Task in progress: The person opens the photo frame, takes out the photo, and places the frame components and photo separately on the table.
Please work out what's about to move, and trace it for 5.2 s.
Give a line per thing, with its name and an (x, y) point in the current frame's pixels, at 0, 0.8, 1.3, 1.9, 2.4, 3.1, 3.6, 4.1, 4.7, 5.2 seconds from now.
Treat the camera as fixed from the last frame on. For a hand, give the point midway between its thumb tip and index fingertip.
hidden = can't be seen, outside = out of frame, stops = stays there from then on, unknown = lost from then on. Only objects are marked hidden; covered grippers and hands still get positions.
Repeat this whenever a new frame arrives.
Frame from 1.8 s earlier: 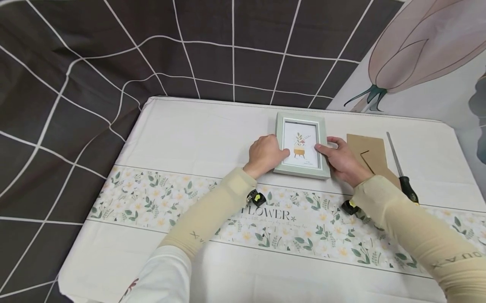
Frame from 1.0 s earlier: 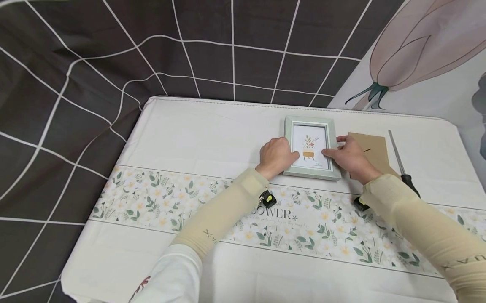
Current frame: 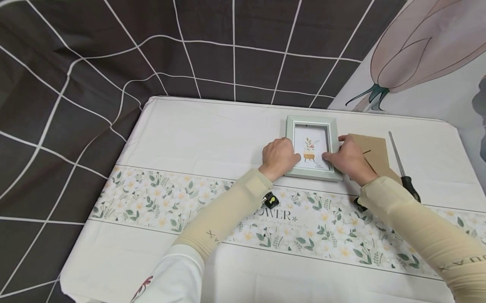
pale green picture frame: (313, 146) (312, 146) (310, 146) (311, 147) (310, 147) (303, 143) (289, 139) (252, 131) (220, 126) (207, 128)
left hand: (297, 158) (297, 158) (299, 159) (300, 161) (297, 160) (283, 139) (266, 133) (230, 126) (200, 122) (185, 124)
right hand: (337, 147) (336, 148) (335, 150) (333, 152) (333, 151) (323, 145) (313, 138) (319, 142) (326, 146) (331, 146)

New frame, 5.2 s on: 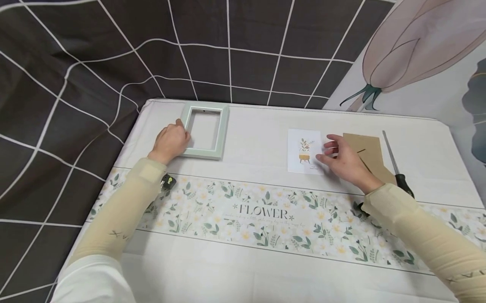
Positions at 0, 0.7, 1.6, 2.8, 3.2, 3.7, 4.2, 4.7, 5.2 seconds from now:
clear glass pane: (305, 151) (305, 151) (305, 151) (305, 151) (304, 150) (298, 151) (282, 149) (267, 147) (260, 146)
left hand: (182, 125) (180, 133) (183, 129) (306, 150) (311, 152) (305, 152) (290, 148) (276, 146) (269, 146)
right hand: (326, 145) (328, 145) (329, 147) (317, 146) (317, 147) (319, 147) (316, 151) (312, 155) (313, 156)

